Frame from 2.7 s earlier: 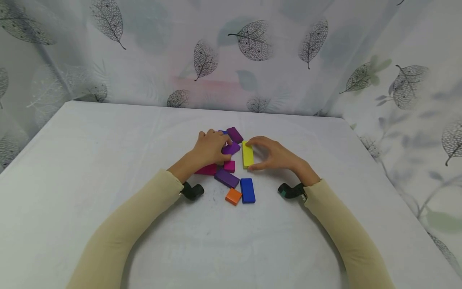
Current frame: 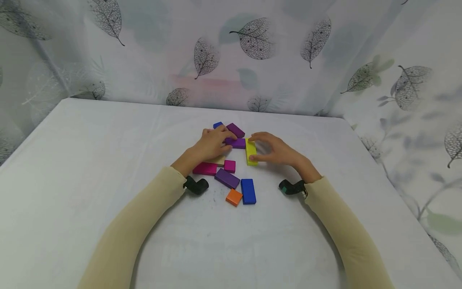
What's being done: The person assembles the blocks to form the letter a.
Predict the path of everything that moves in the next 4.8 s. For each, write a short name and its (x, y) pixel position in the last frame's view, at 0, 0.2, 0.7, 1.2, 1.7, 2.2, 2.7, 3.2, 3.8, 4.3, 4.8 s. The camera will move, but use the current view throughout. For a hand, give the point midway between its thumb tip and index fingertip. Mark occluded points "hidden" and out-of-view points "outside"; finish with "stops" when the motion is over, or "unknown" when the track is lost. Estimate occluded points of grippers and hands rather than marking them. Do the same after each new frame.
plum purple block: (235, 130) (235, 130) (235, 130) (235, 130) (235, 130) (239, 132) (237, 133) (238, 128) (237, 124) (236, 132) (234, 144)
left hand: (236, 144) (236, 142) (230, 137) (229, 133) (238, 132) (239, 132) (239, 133) (239, 129) (239, 127) (236, 135) (235, 146)

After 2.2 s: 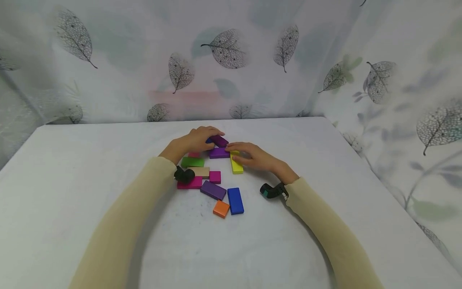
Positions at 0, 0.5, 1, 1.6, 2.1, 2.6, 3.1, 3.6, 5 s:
plum purple block: (219, 140) (218, 141) (219, 137) (216, 133) (215, 142) (214, 153) (208, 160) (200, 160) (197, 157)
left hand: (221, 141) (221, 141) (221, 138) (219, 135) (216, 144) (216, 155) (211, 161) (203, 161) (201, 157)

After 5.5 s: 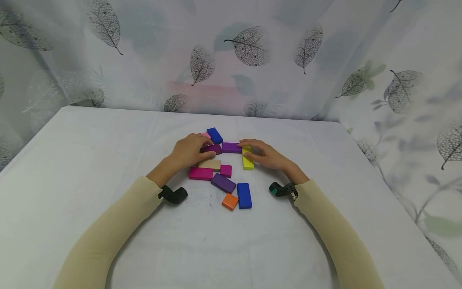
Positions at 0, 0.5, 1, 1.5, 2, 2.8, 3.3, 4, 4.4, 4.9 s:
small magenta square block: (226, 171) (226, 171) (226, 171) (226, 171) (227, 169) (230, 168) (241, 173) (247, 175) stops
left hand: (215, 150) (215, 149) (221, 151) (230, 161) (232, 170) (235, 169) (246, 173) stops

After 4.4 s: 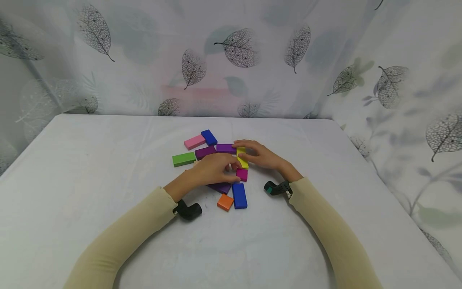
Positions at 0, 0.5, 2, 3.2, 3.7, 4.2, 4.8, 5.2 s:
dark violet block: (220, 187) (220, 187) (221, 187) (222, 174) (223, 171) stops
left hand: (242, 175) (243, 174) (230, 179) (225, 174) (227, 172) stops

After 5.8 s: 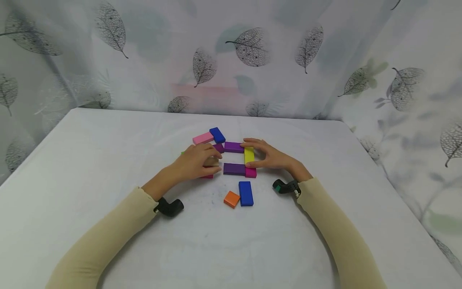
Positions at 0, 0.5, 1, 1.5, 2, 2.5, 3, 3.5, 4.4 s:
long magenta block: (206, 177) (206, 177) (206, 177) (195, 179) (192, 179) stops
left hand: (222, 165) (217, 164) (215, 164) (210, 165) (209, 165) (211, 167) (214, 170) (216, 170) (210, 152)

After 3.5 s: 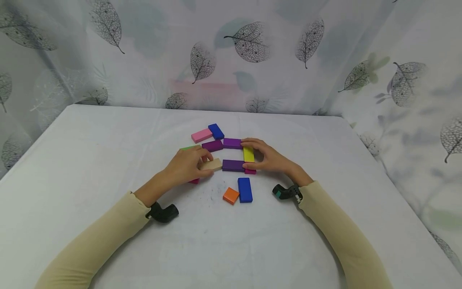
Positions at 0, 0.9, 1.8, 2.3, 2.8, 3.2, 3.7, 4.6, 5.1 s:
green block: (189, 148) (189, 148) (193, 149) (192, 151) (193, 151) (194, 156) (197, 169) (199, 195) (202, 195)
left hand: (215, 167) (209, 149) (203, 148) (197, 151) (197, 150) (200, 155) (205, 166) (208, 192) (203, 196)

